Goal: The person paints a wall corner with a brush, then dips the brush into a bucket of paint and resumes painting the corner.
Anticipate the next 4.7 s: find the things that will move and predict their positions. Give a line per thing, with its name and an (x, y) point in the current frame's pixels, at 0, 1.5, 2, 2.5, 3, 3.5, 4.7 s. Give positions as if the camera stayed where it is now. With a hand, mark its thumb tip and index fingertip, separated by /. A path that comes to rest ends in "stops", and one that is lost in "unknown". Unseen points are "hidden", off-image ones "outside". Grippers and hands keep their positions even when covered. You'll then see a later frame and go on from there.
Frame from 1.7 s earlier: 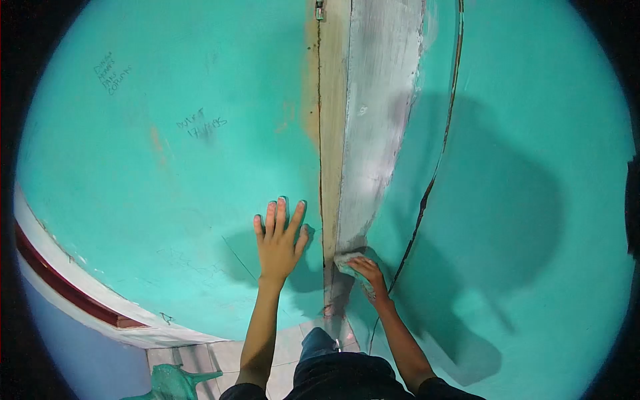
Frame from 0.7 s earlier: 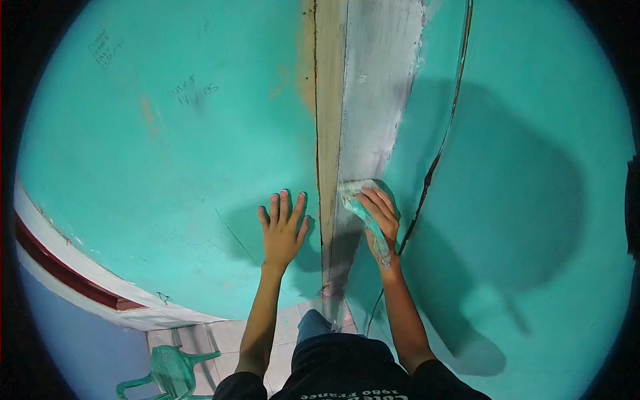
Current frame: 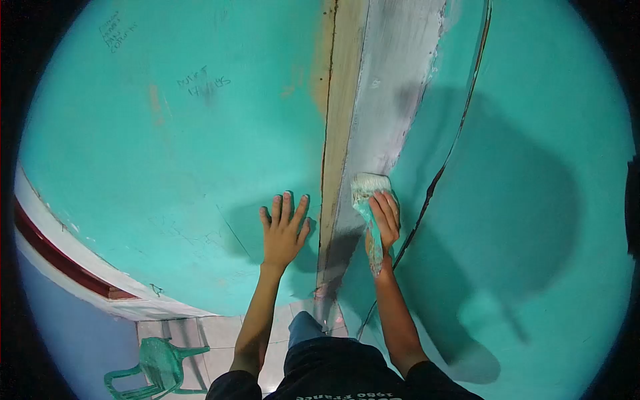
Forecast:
paintbrush with turquoise-stained handle: (371, 214) (361, 223) (371, 210) (356, 253) (349, 246) (350, 252) (357, 245)
right hand: (368, 210)/(368, 197) (358, 222)/(360, 205) (370, 202)/(369, 185) (358, 248)/(357, 235) (353, 253)/(352, 229) (351, 252)/(350, 234) (360, 240)/(360, 229)

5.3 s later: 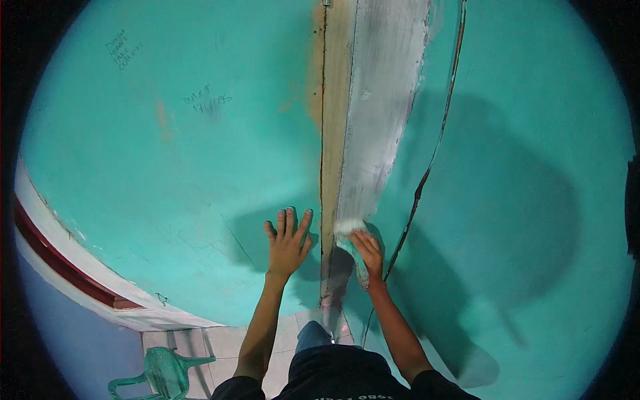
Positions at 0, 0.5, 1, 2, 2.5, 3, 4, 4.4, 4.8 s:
paintbrush with turquoise-stained handle: (355, 248) (391, 175) (376, 210) (325, 295) outside outside outside outside outside
left hand: (308, 235)/(307, 209) (317, 220)/(313, 191) (312, 207)/(311, 177) (274, 288)/(283, 271) (284, 390)/(300, 386) outside outside outside outside
right hand: (354, 246)/(351, 234) (387, 169)/(388, 148) (377, 204)/(374, 191) (329, 296)/(328, 282) outside outside outside outside outside

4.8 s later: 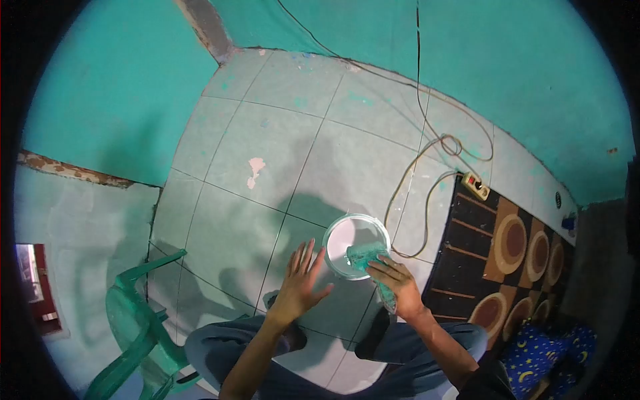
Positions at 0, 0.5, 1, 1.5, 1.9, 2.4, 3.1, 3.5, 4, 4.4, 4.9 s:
paintbrush with turquoise-stained handle: (372, 266) (362, 258) (357, 251) (367, 241) (377, 231) (375, 251) (376, 236) (374, 233) (373, 234) (375, 235) (374, 252)
small white paint bucket: (357, 246) (359, 248) (359, 244) (369, 230) (381, 219) stops
left hand: (330, 282)/(322, 245) (341, 279)/(335, 230) (348, 276)/(337, 230) (357, 260)/(352, 213) (367, 255)/(365, 204) (359, 250)/(354, 209) (354, 234)/(351, 206) (354, 236)/(350, 206) (354, 236)/(351, 205) (352, 240)/(350, 210) (347, 237)/(348, 209)
right hand: (379, 287)/(368, 267) (363, 272)/(355, 255) (360, 265)/(352, 250) (369, 254)/(363, 234) (379, 244)/(373, 227) (377, 267)/(370, 251) (379, 243)/(375, 226) (376, 242)/(372, 223) (376, 244)/(371, 224) (377, 246)/(373, 227) (375, 262)/(371, 243)

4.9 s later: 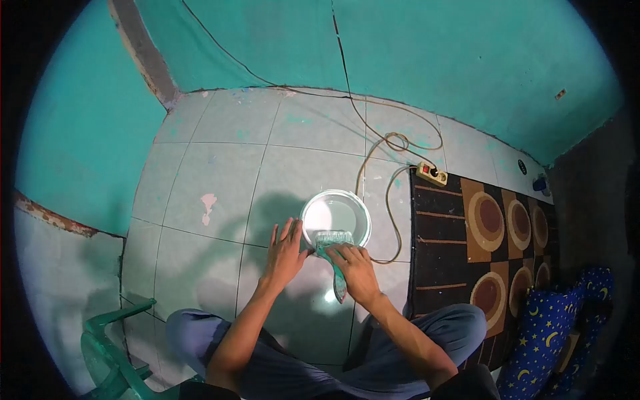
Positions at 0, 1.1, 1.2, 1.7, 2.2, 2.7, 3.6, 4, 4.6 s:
left hand: (305, 250)/(298, 218) (307, 251)/(299, 219) (309, 250)/(300, 218) (312, 251)/(302, 215) (313, 250)/(304, 215) (313, 249)/(303, 208) (323, 251)/(311, 212) stops

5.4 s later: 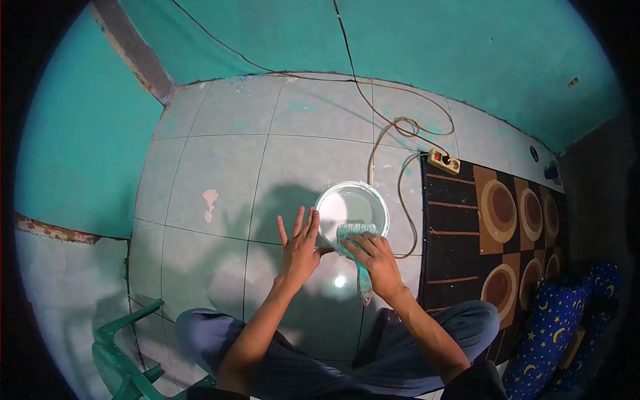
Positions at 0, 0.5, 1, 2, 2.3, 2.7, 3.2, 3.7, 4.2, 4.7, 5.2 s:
paintbrush with turquoise-stained handle: (360, 255) (360, 253) (360, 254) (360, 257) (364, 256) (354, 252) (311, 210) hidden hidden hidden hidden
left hand: (329, 246)/(314, 209) (328, 246)/(315, 209) (328, 247)/(315, 210) (329, 247)/(316, 209) (332, 246)/(318, 210) (315, 245)/(297, 210) (242, 225)/(216, 194) unknown
right hand: (362, 257)/(346, 239) (362, 254)/(348, 235) (362, 256)/(347, 236) (361, 260)/(346, 240) (363, 260)/(350, 240) (358, 256)/(342, 237) (313, 224)/(294, 200) unknown

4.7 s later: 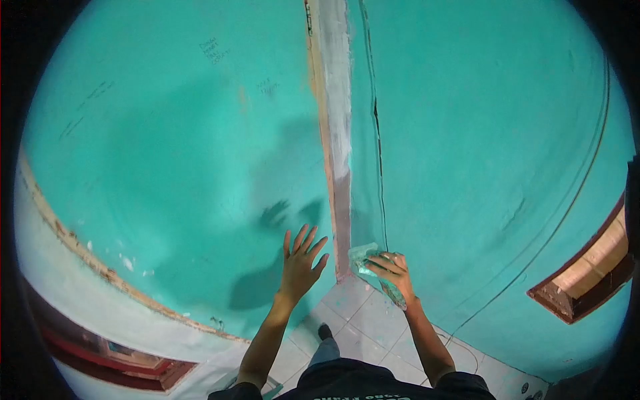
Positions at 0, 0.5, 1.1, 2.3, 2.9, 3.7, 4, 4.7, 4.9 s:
paintbrush with turquoise-stained handle: (376, 271) (364, 193) (354, 171) (354, 160) (353, 137) (354, 114) (355, 193) (350, 115) (356, 163)
left hand: (326, 254)/(324, 237) (326, 186)/(325, 169) (323, 183)/(320, 161) unknown
right hand: (378, 273)/(369, 263) (364, 195)/(358, 184) (354, 173)/(349, 164) (354, 164)/(349, 156) (354, 140)/(349, 133) (354, 118)/(348, 107) (356, 191)/(350, 186) (352, 119)/(346, 110) (357, 161)/(350, 157)

